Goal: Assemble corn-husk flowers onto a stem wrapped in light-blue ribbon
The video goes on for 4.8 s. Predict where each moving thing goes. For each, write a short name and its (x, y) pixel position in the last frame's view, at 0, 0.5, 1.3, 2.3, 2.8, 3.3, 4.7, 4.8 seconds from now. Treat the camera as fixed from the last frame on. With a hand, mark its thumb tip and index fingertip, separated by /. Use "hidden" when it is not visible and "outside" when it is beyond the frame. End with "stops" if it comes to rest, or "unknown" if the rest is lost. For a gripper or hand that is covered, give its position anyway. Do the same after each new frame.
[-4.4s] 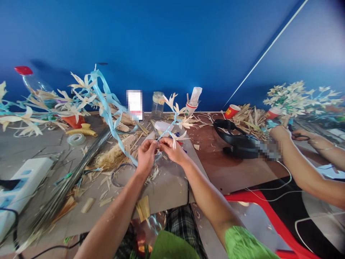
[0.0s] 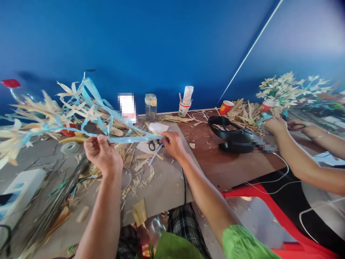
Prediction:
corn-husk flower stem wrapped in blue: (51, 129) (83, 116) (96, 113) (100, 113) (102, 114) (100, 114) (108, 117) (107, 117)
long light-blue ribbon: (129, 129) (128, 129) (108, 127) (106, 124) (109, 125) (109, 126) (106, 126) (106, 126)
black-handled scissors: (153, 145) (153, 145) (150, 144) (158, 124) (150, 160) (150, 159) (145, 160) (143, 159)
left hand: (100, 136)/(98, 141) (117, 135)/(113, 137) (127, 137)/(124, 138) (129, 137)/(128, 139) (129, 137)/(128, 138) (125, 136)/(124, 139) (134, 137)/(134, 142) (133, 138)/(133, 142)
right hand: (162, 139)/(159, 136) (159, 150)/(153, 140) (154, 142)/(156, 137) (157, 128)/(155, 123) (157, 160)/(147, 164) (152, 159)/(147, 162) (145, 160)/(140, 162) (147, 159)/(141, 162)

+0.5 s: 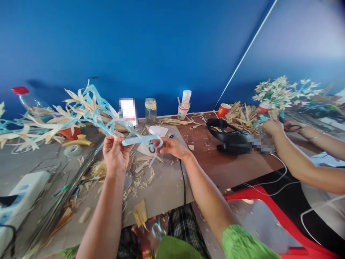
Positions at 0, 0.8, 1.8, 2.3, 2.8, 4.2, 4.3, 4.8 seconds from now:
corn-husk flower stem wrapped in blue: (89, 119) (100, 117) (103, 117) (106, 117) (104, 118) (111, 120) stops
long light-blue ribbon: (129, 131) (111, 130) (109, 127) (112, 127) (112, 129) (109, 128) stops
black-handled scissors: (153, 147) (150, 146) (158, 126) (151, 160) (151, 159) (145, 160) stops
left hand: (120, 137)/(115, 139) (129, 139)/(125, 140) (130, 139)/(129, 141) (130, 139)/(129, 140) (127, 138)/(126, 141) (135, 139)/(135, 144) stops
right hand: (159, 151)/(153, 142) (154, 144)/(157, 139) (157, 130)/(155, 125) (157, 160)/(147, 164) (152, 159)/(148, 163) (146, 160)/(141, 163) (148, 159)/(142, 163) (149, 159)/(142, 162)

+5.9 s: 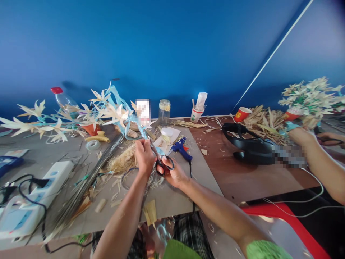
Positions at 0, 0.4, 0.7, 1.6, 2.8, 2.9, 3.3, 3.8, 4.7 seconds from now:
corn-husk flower stem wrapped in blue: (128, 119) (129, 119) (130, 118) (139, 122) (141, 126) (141, 125) (134, 122) (133, 122) (130, 123)
black-handled scissors: (161, 160) (161, 160) (162, 160) (165, 158) (166, 159) (166, 159) (170, 147) (173, 146) (163, 150)
left hand: (149, 139)/(147, 144) (148, 139)/(147, 143) (149, 140)/(147, 143) (152, 143)/(151, 146) (154, 145)/(153, 147) (156, 145)/(154, 147) (153, 141)/(152, 145) (153, 139)/(150, 143) (151, 139)/(147, 143)
right hand: (164, 157)/(156, 162) (164, 157)/(158, 163) (164, 157)/(159, 164) (168, 153)/(162, 163) (167, 149)/(164, 161) (167, 148)/(164, 160) (171, 142)/(166, 151) (166, 149)/(175, 140) (162, 154)/(162, 139)

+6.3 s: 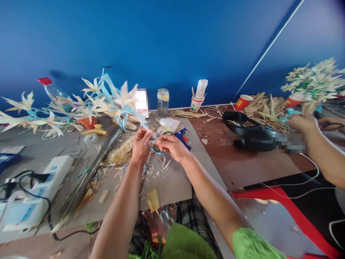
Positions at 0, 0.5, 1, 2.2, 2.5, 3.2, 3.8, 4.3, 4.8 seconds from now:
corn-husk flower stem wrapped in blue: (132, 112) (135, 111) (135, 113) (134, 120) (134, 120) (130, 119) (129, 120) (133, 119) (134, 117)
blue hot glue gun: (181, 137) (181, 137) (181, 137) (181, 137) (181, 137) (179, 138) (183, 134) (200, 120) (186, 132)
left hand: (152, 131)/(148, 134) (152, 131)/(148, 133) (154, 132)/(151, 135) (156, 133)/(153, 134) (157, 134)/(155, 134) (157, 134)/(155, 136) stops
right hand: (157, 142)/(159, 145) (158, 140)/(158, 135) (155, 138)/(157, 140) (158, 137)/(159, 140) (157, 141)/(160, 142) (182, 133)/(185, 133) (184, 139)/(186, 141) (194, 125)/(191, 123) (180, 140)/(176, 139)

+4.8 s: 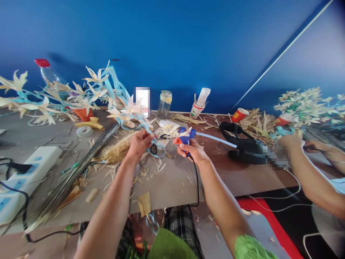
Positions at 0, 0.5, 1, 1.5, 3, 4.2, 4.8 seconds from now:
corn-husk flower stem wrapped in blue: (135, 115) (134, 110) (137, 113) (137, 115) (140, 116) (137, 123) (137, 125)
blue hot glue gun: (187, 137) (178, 135) (171, 143) (179, 142) stops
left hand: (155, 136)/(151, 138) (153, 134)/(150, 135) (156, 136)/(152, 138) (154, 135)/(152, 138) (155, 137)/(152, 142) (164, 137)/(162, 138) (162, 136)/(159, 139)
right hand: (179, 145)/(175, 143) (171, 142)/(176, 137) (172, 137)/(170, 137) (157, 138)/(159, 139) (159, 142)/(158, 144) (167, 137)/(168, 138) (163, 138)/(164, 139)

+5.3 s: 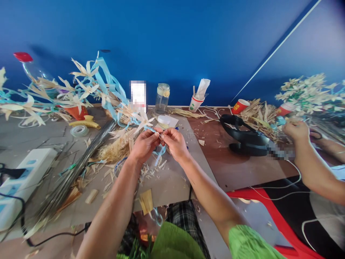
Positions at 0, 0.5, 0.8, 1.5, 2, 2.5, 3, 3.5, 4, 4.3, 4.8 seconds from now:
corn-husk flower stem wrapped in blue: (137, 120) (141, 118) (143, 115) (136, 119) (140, 121) (144, 118) (144, 112) (138, 113) (132, 111) (131, 111) (130, 108)
blue hot glue gun: (180, 137) (180, 137) (180, 137) (180, 137) (180, 137) (180, 137) (180, 137) (180, 137) (173, 137) (173, 137) (196, 120)
left hand: (161, 134)/(162, 132) (161, 134)/(158, 138) (161, 134)/(159, 137) (150, 127)/(147, 132) (155, 129)/(153, 132) (163, 133)/(160, 135) (161, 135)/(156, 136) (158, 133)/(155, 134) (156, 133)/(151, 135) stops
right hand: (161, 135)/(164, 137) (162, 138)/(161, 140) (160, 136)/(163, 137) (158, 141)/(161, 141) (160, 139)/(163, 139) (165, 138)/(163, 141) (161, 137)/(162, 139) (169, 128)/(168, 133) (174, 143)/(179, 138) (175, 145)/(177, 140) (195, 121)/(192, 121)

